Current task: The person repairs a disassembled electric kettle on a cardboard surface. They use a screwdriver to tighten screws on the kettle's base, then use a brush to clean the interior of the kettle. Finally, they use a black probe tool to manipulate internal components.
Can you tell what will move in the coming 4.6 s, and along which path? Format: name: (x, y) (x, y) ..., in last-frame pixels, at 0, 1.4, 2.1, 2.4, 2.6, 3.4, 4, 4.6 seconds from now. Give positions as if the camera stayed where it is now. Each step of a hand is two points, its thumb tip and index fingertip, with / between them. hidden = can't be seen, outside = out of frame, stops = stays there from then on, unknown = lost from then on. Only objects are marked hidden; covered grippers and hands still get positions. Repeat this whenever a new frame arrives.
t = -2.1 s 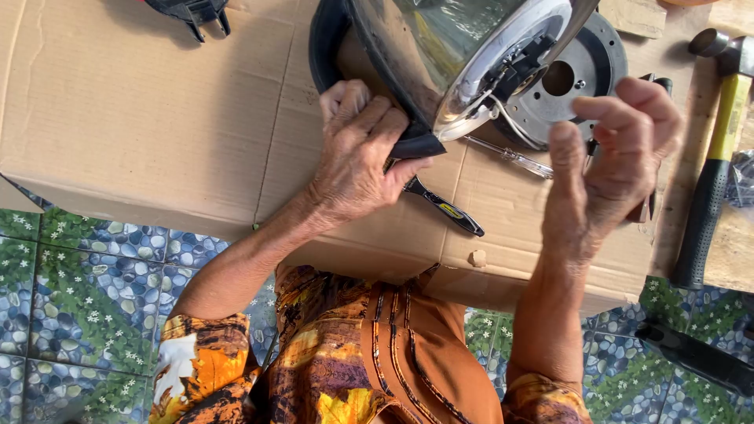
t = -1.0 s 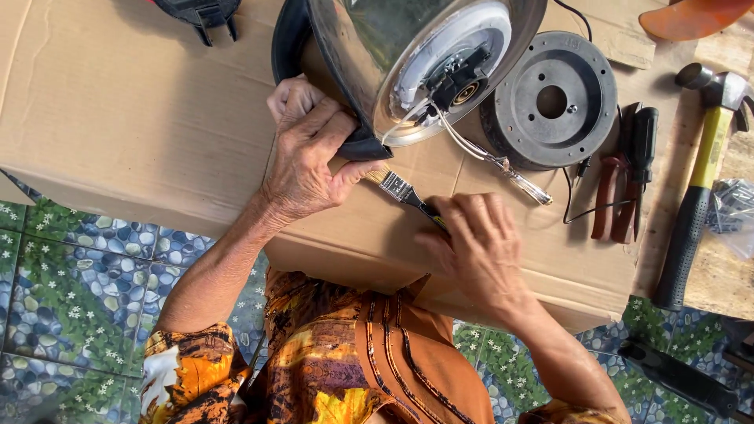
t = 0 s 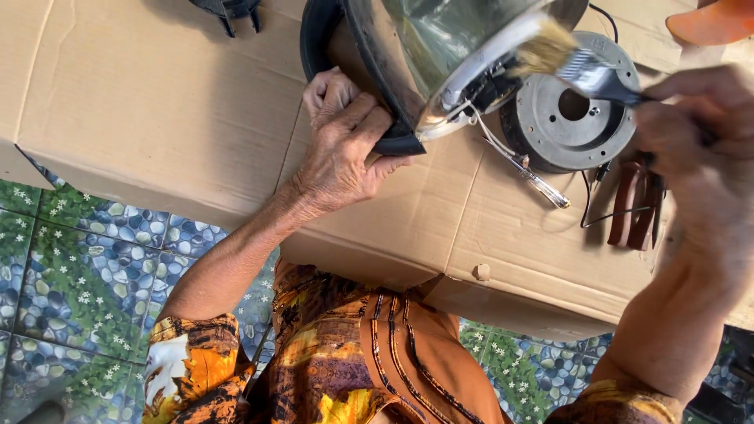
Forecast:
steel electric kettle with black handle: (430, 49) (443, 47) (433, 46) (423, 47) (406, 38) (381, 32) (388, 41) (441, 40)
paintbrush with black and grey handle: (603, 80) (550, 115) (554, 128) (526, 131) (535, 126) (336, 226) (377, 115) (470, 122)
left hand: (411, 164)/(378, 130) (446, 139)/(400, 116) (448, 131)/(397, 108) (446, 124)/(401, 106) (434, 110)/(390, 90) (397, 65)/(327, 50) (414, 75)/outside (427, 124)/(372, 83)
right hand: (645, 111)/(650, 93) (582, 126)/(591, 128) (568, 129)/(563, 126) (548, 140)/(548, 134) (557, 129)/(554, 132) (374, 244)/(357, 231) (389, 163)/(394, 121) (493, 150)/(494, 110)

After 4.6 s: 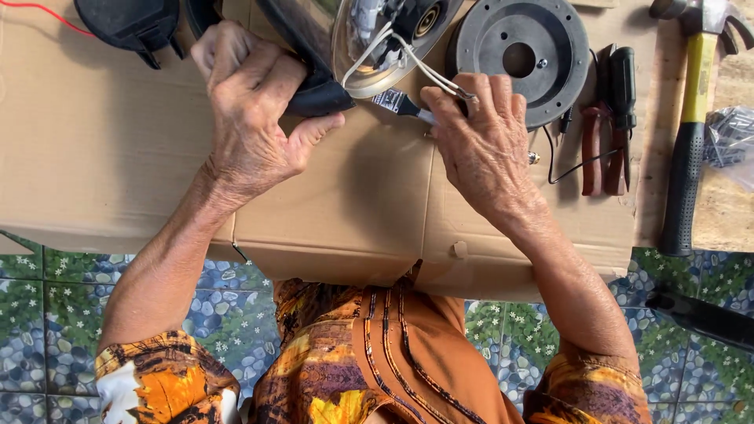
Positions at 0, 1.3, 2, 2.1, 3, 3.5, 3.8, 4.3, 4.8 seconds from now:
steel electric kettle with black handle: (342, 35) (328, 31) (327, 30) (328, 36) (331, 14) (326, 4) stops
clear tester screwdriver with brass cap: (531, 157) (537, 75) outside outside outside outside outside outside outside
left hand: (347, 121)/(291, 92) (336, 130)/(296, 106) (328, 135)/(304, 102) (330, 136)/(301, 108) stops
right hand: (440, 129)/(428, 90) (560, 109)/(579, 87) outside outside outside outside outside outside outside

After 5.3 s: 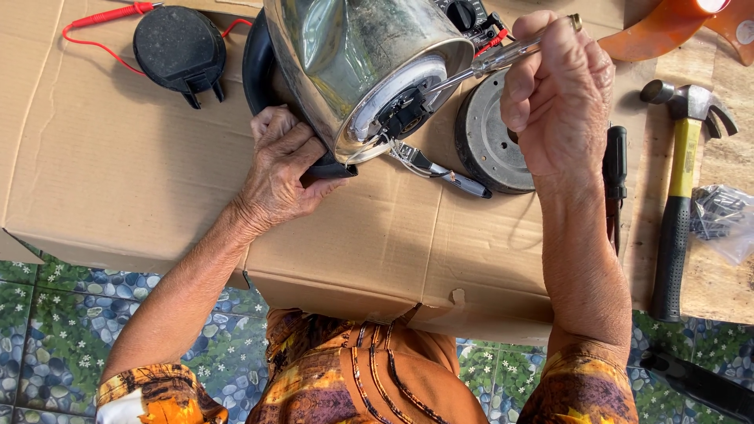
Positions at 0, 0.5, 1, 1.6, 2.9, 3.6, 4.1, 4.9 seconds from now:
clear tester screwdriver with brass cap: (501, 58) (500, 61) (541, 52) (458, 87) (468, 115) (470, 108) (460, 106) (458, 125)
right hand: (561, 23)/(520, 29) (531, 35)/(512, 35) (602, 31)/(579, 22) (458, 78)/(460, 67) (471, 121)/(505, 96) (479, 107)/(507, 101) (469, 113)/(537, 71) (475, 126)/(552, 87)

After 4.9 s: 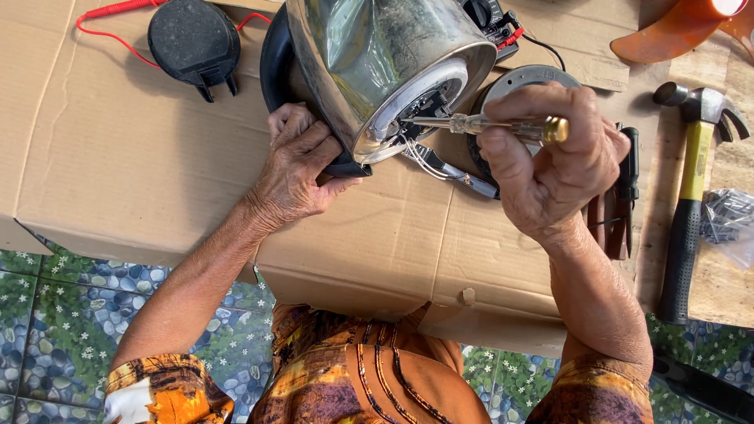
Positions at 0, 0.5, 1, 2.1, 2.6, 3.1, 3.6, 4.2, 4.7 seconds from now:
steel electric kettle with black handle: (378, 68) (379, 69) (380, 69) (376, 88) (385, 85) (406, 81) (395, 87) (389, 85) (386, 82)
clear tester screwdriver with brass cap: (481, 125) (466, 120) (461, 119) (469, 96) (647, 111) (591, 141) (586, 133) (602, 135) (661, 181)
left hand: (365, 174)/(344, 148) (366, 175)/(342, 150) (366, 176)/(343, 149) (374, 177)/(336, 152) (383, 166)/(332, 154) (404, 156)/(350, 135) (393, 152)/(348, 137) (384, 162)/(342, 146) (384, 163)/(346, 143)
right hand: (496, 127)/(584, 89) (476, 115)/(495, 103) (463, 116)/(491, 99) (497, 70)/(495, 76) (706, 113)/(693, 104) (598, 150)/(606, 146) (604, 155)/(599, 135) (628, 149)/(624, 139) (661, 192)/(669, 191)

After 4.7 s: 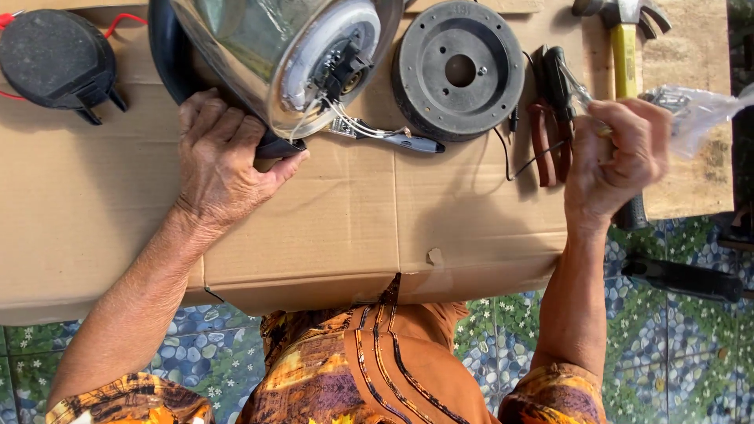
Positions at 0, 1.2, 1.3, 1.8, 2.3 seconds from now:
steel electric kettle with black handle: (280, 57) (293, 61) stops
paintbrush with black and grey handle: (375, 134) (375, 134) (375, 134) (386, 139) (425, 149)
clear tester screwdriver with brass cap: (583, 94) (574, 128) stops
left hand: (307, 146)/(258, 135) (296, 152)/(261, 125) (295, 155)/(263, 118) (284, 152)/(253, 112) (283, 156)/(250, 115)
right hand: (586, 105)/(593, 102) (479, 149)/(476, 127) (462, 158)/(453, 135) (419, 169)/(421, 158) (474, 144)/(465, 137)

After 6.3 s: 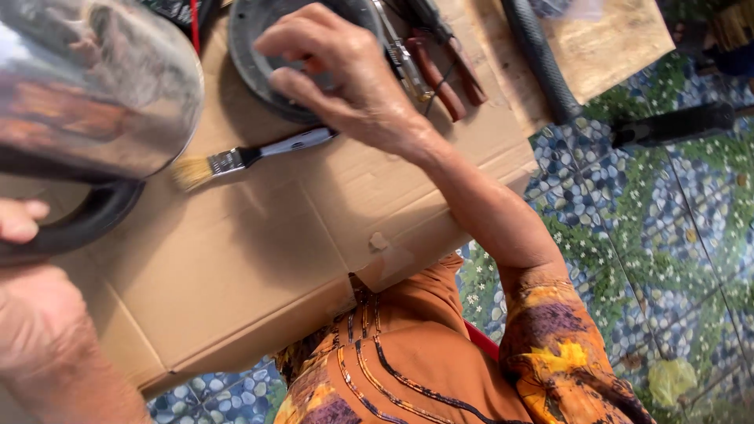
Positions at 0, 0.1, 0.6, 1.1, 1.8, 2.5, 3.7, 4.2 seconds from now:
steel electric kettle with black handle: (85, 104) (73, 104) (90, 126) (131, 134) (100, 128) (16, 187) (65, 196) (96, 192)
paintbrush with black and grey handle: (253, 154) (253, 154) (254, 163) (311, 178) (300, 187) (267, 165) (247, 217) (316, 190)
left hand: outside/(18, 232) outside/(14, 234) (15, 253)/(39, 269) (73, 250)/(97, 272) (51, 240)/(59, 242) outside (60, 231)/(52, 241) (132, 248)/(105, 280)
right hand: (273, 72)/(260, 59) (281, 48)/(271, 52) (280, 133)/(285, 141) (369, 208)/(320, 186) (317, 234)/(321, 205) (278, 178)/(282, 164) (255, 226)/(266, 222) (369, 207)/(376, 233)

